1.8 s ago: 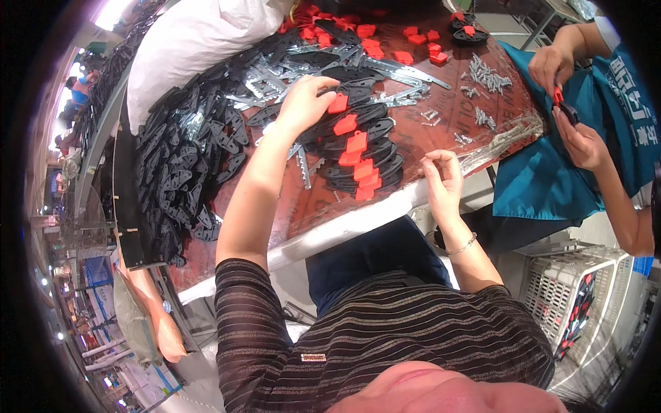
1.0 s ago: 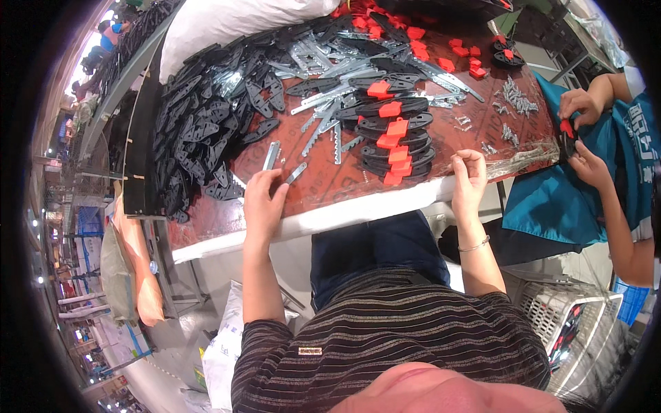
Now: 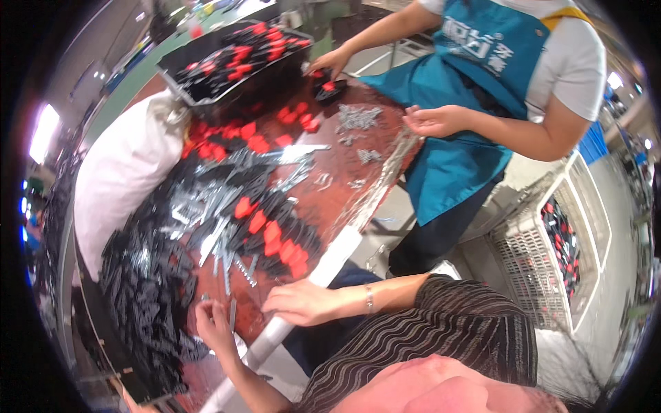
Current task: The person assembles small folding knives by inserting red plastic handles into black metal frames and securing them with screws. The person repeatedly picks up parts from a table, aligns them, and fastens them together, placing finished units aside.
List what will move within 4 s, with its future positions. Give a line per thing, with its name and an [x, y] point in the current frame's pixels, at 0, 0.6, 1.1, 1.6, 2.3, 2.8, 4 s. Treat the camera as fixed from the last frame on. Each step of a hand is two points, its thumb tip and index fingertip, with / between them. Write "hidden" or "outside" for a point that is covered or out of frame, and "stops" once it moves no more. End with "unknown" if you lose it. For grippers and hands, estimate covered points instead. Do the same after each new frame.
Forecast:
black oval plastic frame: hidden hidden [178, 309] [212, 308] [264, 307] [270, 308] [245, 302]
small metal spring: hidden hidden hidden hidden [268, 297] [273, 301] [253, 299]
left hand: [217, 305]/[217, 305] [209, 324]/[185, 313] [186, 316]/[172, 304] [204, 308]/[199, 294] [247, 295]/[252, 283] [248, 291]/[262, 285] [246, 300]/[243, 291]
right hand: [280, 316]/[267, 310] [279, 316]/[281, 309] [283, 314]/[282, 308] [279, 308]/[278, 304] [274, 296]/[272, 292] [279, 304]/[276, 299] [285, 138]/[290, 124]

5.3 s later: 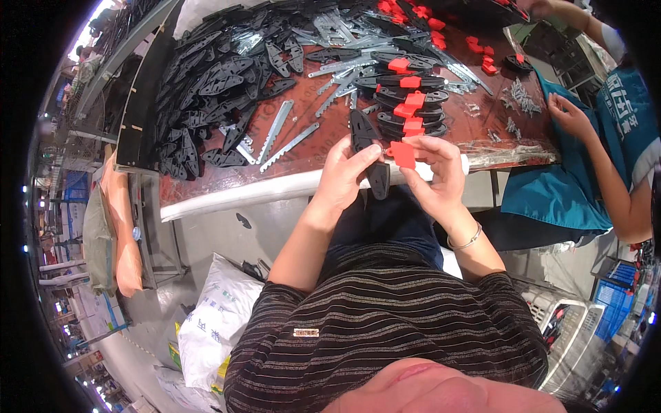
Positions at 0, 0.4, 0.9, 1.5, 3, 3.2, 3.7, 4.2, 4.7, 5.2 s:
black oval plastic frame: [369, 154] [367, 154] [364, 155] [398, 159] [384, 168] [388, 169] [387, 154] [404, 57] stops
red plastic tab: [402, 154] [404, 157] [388, 160] [412, 185] [396, 186] [393, 184] [379, 170] [407, 61] stops
left hand: [374, 148]/[375, 143] [378, 151]/[374, 146] [371, 149]/[375, 133] [403, 172]/[402, 147] [373, 165]/[389, 157] [383, 173]/[384, 148] [373, 160]/[370, 144] [340, 129]/[336, 119] [343, 129]/[339, 121] [279, 97]/[275, 78]
right hand: [402, 169]/[420, 140] [403, 172]/[419, 144] [394, 176]/[408, 154] [419, 154]/[420, 115] [402, 138]/[382, 132] [398, 138]/[382, 141] [404, 157]/[399, 136] [433, 58]/[432, 48] [382, 144]/[388, 139] [378, 151]/[375, 149]

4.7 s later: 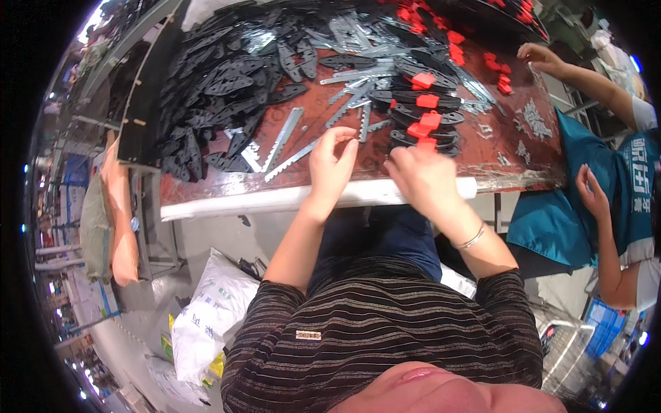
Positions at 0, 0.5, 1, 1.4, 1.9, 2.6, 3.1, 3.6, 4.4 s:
black oval plastic frame: [286, 93] [286, 93] [318, 107] [369, 148] [383, 156] [404, 161] [404, 146] [341, 129] [371, 164]
red plastic tab: hidden hidden hidden hidden hidden hidden hidden [455, 53] [413, 176]
small metal spring: hidden hidden [380, 162] [382, 150] [389, 158] [405, 167] [408, 156] [342, 138] [382, 161]
left hand: [355, 142]/[351, 133] [290, 101]/[287, 80] [299, 98]/[318, 89] [374, 154]/[377, 139] [380, 169]/[381, 148] [400, 175]/[401, 154] [399, 160]/[399, 142] [337, 132]/[338, 124] [374, 157]/[374, 141]
right hand: [394, 163]/[401, 158] [388, 167]/[385, 165] [380, 166]/[381, 157] [391, 154]/[393, 148] [403, 160]/[406, 154] [406, 171]/[410, 169] [414, 165]/[417, 156] [454, 60]/[463, 60] [419, 184]/[420, 179]

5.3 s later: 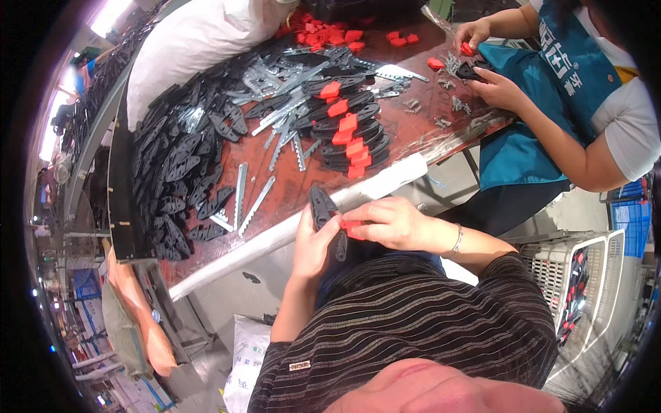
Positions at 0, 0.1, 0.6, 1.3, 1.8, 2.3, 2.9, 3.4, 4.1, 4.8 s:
black oval plastic frame: [328, 221] [326, 220] [330, 214] [328, 213] [334, 217] [337, 201] [329, 202] [339, 201] [348, 211] [318, 105]
red plastic tab: [353, 227] [352, 221] [358, 210] [357, 215] [352, 216] [355, 195] [345, 201] [360, 209] [351, 214] [321, 115]
left hand: [340, 218]/[331, 205] [336, 216]/[329, 203] [336, 210]/[331, 195] [342, 210]/[331, 199] [342, 214]/[334, 189] [347, 201]/[335, 182] [322, 195]/[318, 179] [343, 197]/[335, 178] [358, 213]/[348, 181] [308, 115]/[307, 99]
right hand: [363, 236]/[357, 231] [363, 232]/[354, 226] [367, 218]/[361, 212] [365, 222]/[363, 216] [366, 219]/[355, 213] [358, 194]/[357, 189] [345, 205]/[349, 198] [353, 201]/[354, 169] [348, 181]/[346, 181] [405, 147]/[414, 134]

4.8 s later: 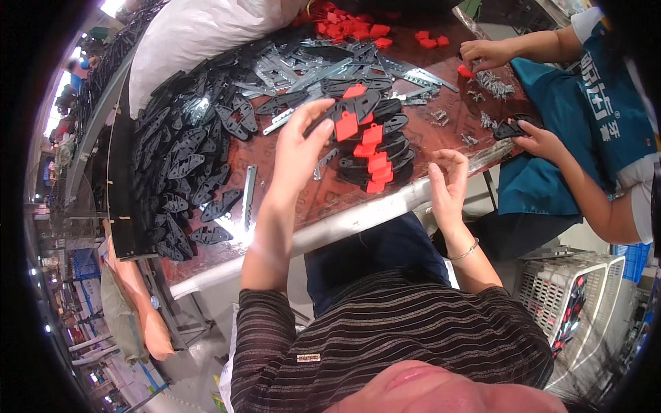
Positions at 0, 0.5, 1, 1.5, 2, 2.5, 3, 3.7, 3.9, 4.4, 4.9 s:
black oval plastic frame: [343, 113] [374, 144] [373, 150] [347, 84] [355, 94] stops
red plastic tab: [346, 126] [387, 156] [384, 154] [352, 91] [359, 101] stops
black oval plastic frame: [244, 114] [244, 114] [244, 114] [244, 114] [244, 114] [241, 118] [239, 122] [269, 148] [292, 206] [318, 217] [297, 206]
small metal spring: hidden hidden hidden hidden hidden hidden hidden hidden [335, 210] [331, 210] [316, 198]
left hand: [330, 122]/[330, 102] [369, 147]/[374, 125] [380, 174]/[371, 134] [340, 99]/[332, 79] [341, 104]/[336, 88] [270, 146]/[266, 134] [237, 126]/[231, 115] [269, 166]/[269, 147] [296, 203]/[295, 181] [326, 216]/[318, 194] [306, 201]/[302, 189]
right hand: [430, 166]/[441, 152] [386, 166]/[391, 114] [386, 161]/[391, 128] [413, 135]/[436, 97] [446, 143]/[451, 133] [442, 132]/[443, 129] [351, 216]/[346, 209] [351, 211]/[348, 204] [342, 210]/[343, 203] [335, 211]/[339, 206] [342, 207]/[338, 195]

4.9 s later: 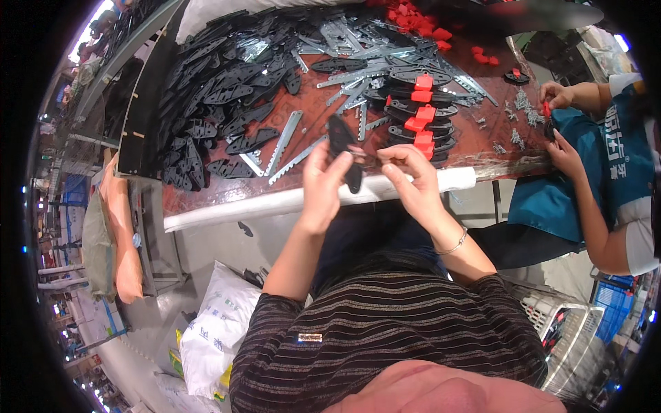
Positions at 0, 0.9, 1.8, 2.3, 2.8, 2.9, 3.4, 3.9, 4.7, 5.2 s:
black oval plastic frame: [345, 153] [328, 138] [354, 166] [359, 171] [361, 177] [356, 170] [361, 185] [364, 177] [386, 176] [397, 169]
red plastic tab: hidden [454, 41] [402, 162] [405, 172] [403, 180] [398, 179] [395, 179] [400, 180] [408, 186] [409, 192]
small metal spring: [358, 155] [340, 136] hidden hidden hidden hidden hidden hidden hidden hidden
left hand: [349, 154]/[347, 143] [332, 135]/[327, 128] [374, 163]/[355, 150] [372, 169]/[360, 155] [373, 176]/[365, 158] [369, 175]/[363, 159] [373, 179]/[359, 156] [379, 177]/[370, 161] [395, 185]/[380, 144] [401, 188]/[388, 139]
right hand: [386, 167]/[384, 155] [450, 40]/[460, 38] [398, 170]/[407, 151] [401, 180]/[411, 162] [399, 188]/[405, 174] [395, 189]/[401, 173] [390, 187]/[393, 175] [395, 191]/[402, 175] [409, 157]/[398, 122] [405, 150]/[385, 141]

